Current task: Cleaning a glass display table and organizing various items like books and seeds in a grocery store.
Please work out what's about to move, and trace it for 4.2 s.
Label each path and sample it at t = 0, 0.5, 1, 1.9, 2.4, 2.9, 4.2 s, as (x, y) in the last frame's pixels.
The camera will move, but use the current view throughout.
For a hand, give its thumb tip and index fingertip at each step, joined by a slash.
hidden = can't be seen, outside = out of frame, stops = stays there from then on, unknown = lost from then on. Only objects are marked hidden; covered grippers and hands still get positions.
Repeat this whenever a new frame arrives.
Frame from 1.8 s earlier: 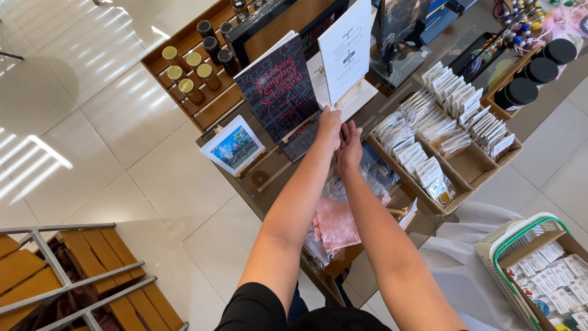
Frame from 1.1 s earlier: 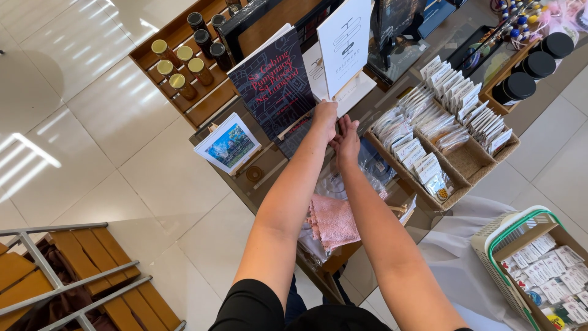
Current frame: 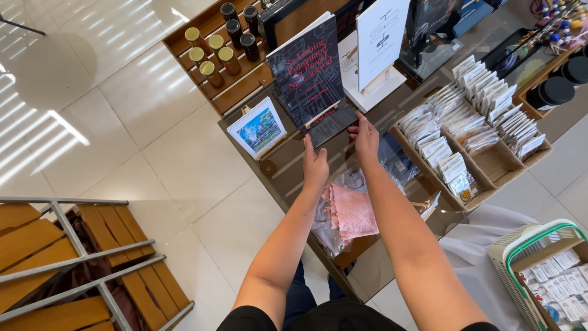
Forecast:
pink cleaning cloth: (351, 211) (351, 211) (351, 211) (351, 211) (351, 211) (351, 221) (331, 186)
black book with red title on easel: (308, 74) (311, 70) (298, 76) (285, 96) stops
landscape picture card on mini easel: (258, 129) (258, 129) (258, 129) (249, 138) (236, 121) stops
left hand: (324, 151)/(307, 136) (328, 147)/(313, 129) (310, 161)/(298, 142) (257, 175)/(247, 163) (248, 172)/(231, 159) (307, 212)/(311, 206) (346, 204)/(347, 186)
right hand: (364, 116)/(359, 113) (363, 113)/(362, 109) (340, 133)/(345, 127) (266, 164)/(273, 146) (261, 167)/(265, 148) (330, 219)/(330, 204) (356, 234)/(355, 215)

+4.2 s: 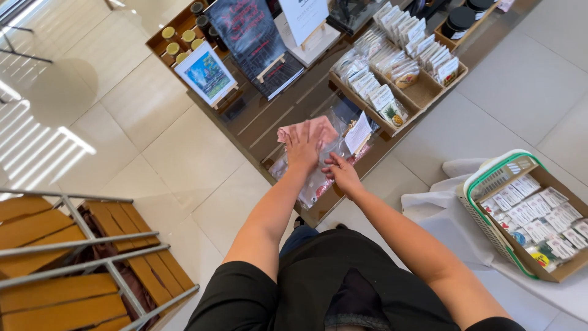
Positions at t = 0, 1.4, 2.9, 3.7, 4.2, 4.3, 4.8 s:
pink cleaning cloth: (309, 132) (312, 142) (341, 148) (327, 126) (329, 107) (320, 110) (302, 131)
small text card on mini easel: (358, 134) (358, 134) (389, 104) (381, 99) (334, 120) (335, 114) (337, 108)
left hand: (321, 143)/(321, 128) (322, 157)/(324, 140) (355, 159)/(351, 141) (326, 139)/(324, 125) (325, 119)/(335, 103) (316, 124)/(323, 108) (304, 147)/(300, 129)
right hand: (332, 167)/(332, 152) (369, 147)/(375, 142) (388, 122)/(388, 124) (380, 116)/(381, 116) (332, 130)/(333, 125) (331, 131)/(330, 125) (340, 125)/(339, 120)

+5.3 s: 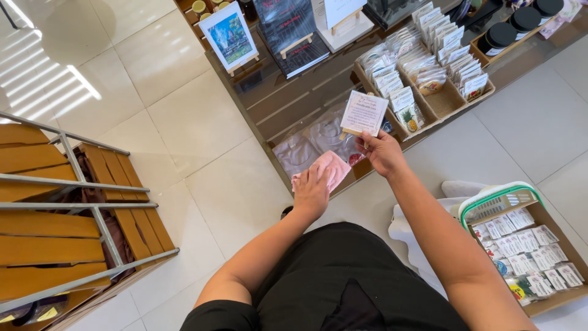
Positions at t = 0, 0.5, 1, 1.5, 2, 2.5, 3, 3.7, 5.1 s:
pink cleaning cloth: (323, 172) (339, 128) (337, 128) (315, 155) stops
small text card on mini easel: (364, 114) (378, 120) (377, 120) (332, 113) (270, 97) (269, 101) (270, 99) (274, 90) (255, 75)
left hand: (327, 188)/(329, 169) (342, 137)/(344, 126) (342, 140)/(346, 126) (299, 139)/(304, 131) (246, 108)/(258, 104) (240, 107)/(253, 108) (241, 100)/(257, 105) (241, 75)/(264, 87) (312, 161)/(318, 149)
right hand: (364, 133)/(366, 129) (377, 138)/(378, 136) (373, 138)/(376, 136) (329, 133)/(333, 129) (268, 116)/(271, 108) (266, 118)/(270, 114) (274, 114)/(276, 107) (285, 100)/(283, 92) (340, 128)/(343, 115)

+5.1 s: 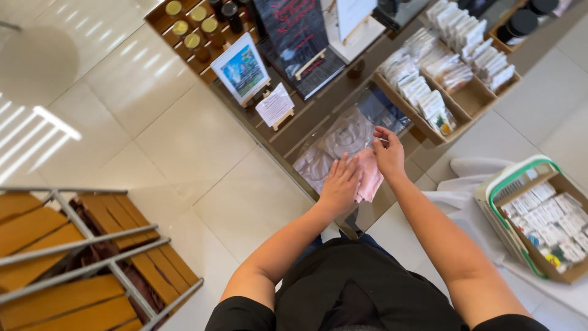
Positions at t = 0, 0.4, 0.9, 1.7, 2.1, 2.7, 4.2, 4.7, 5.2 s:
pink cleaning cloth: (366, 174) (356, 162) (353, 142) (358, 81) (374, 96) (404, 146) (394, 186) (412, 152) (412, 156)
left hand: (358, 182)/(362, 168) (349, 166)/(351, 158) (364, 158)/(366, 142) (370, 86)/(364, 70) (385, 103)/(378, 88) (411, 165)/(415, 149) (391, 205)/(402, 190) (422, 152)/(413, 147) (431, 140)/(424, 125)
right hand: (375, 142)/(376, 129) (374, 166)/(376, 150) (398, 148)/(398, 136) (413, 144)/(406, 134) (415, 144)/(410, 130) (424, 156)/(423, 152) (428, 167)/(428, 162) (472, 126)/(471, 122) (454, 117)/(460, 112)

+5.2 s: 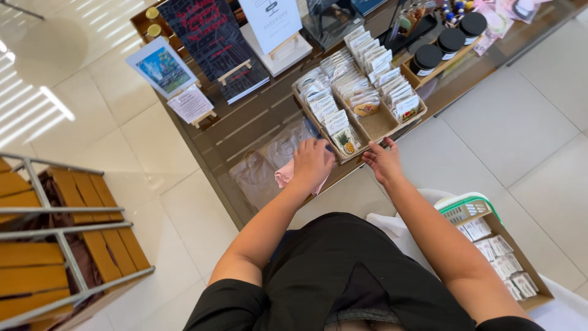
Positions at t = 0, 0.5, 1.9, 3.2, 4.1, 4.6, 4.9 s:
pink cleaning cloth: (301, 173) (316, 155) (305, 195) (297, 221) (378, 201) (356, 138) (355, 122)
cardboard tray of packets: (358, 96) (368, 94) (338, 121) (317, 140) (296, 160) stops
left hand: (332, 161)/(327, 146) (322, 158)/(324, 148) (310, 188)/(317, 172) (297, 217)/(301, 196) (376, 200)/(379, 189) (367, 148)/(359, 131) (368, 128)/(360, 111)
right hand: (372, 143)/(387, 140) (370, 142)/(395, 137) (343, 171)/(364, 165) (352, 165)/(366, 160) (401, 177)/(396, 174) (400, 142)/(392, 138) (402, 117)/(396, 114)

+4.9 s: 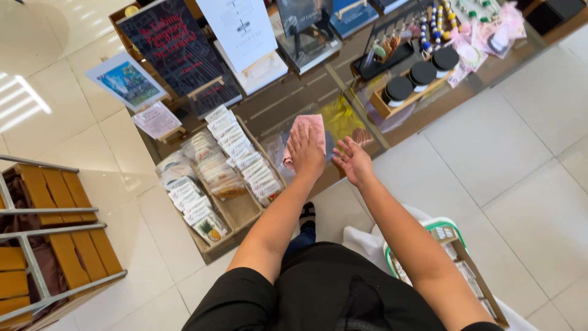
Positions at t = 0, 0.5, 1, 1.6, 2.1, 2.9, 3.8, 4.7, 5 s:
pink cleaning cloth: (306, 139) (304, 101) (331, 116) (327, 96) (345, 104) (349, 122) (316, 132) (338, 127) (304, 118)
left hand: (319, 147)/(312, 128) (318, 106)/(309, 88) (340, 128)/(341, 109) (340, 105)/(337, 86) (355, 117)/(358, 97) (359, 135)/(362, 116) (324, 144)/(328, 127) (348, 139)/(349, 122) (315, 129)/(311, 111)
right hand: (352, 142)/(348, 136) (369, 124)/(365, 121) (368, 126)/(364, 123) (365, 128)/(356, 130) (363, 124)/(354, 127) (387, 119)/(381, 120) (370, 132)/(363, 133) (379, 127)/(367, 129) (383, 124)/(370, 125)

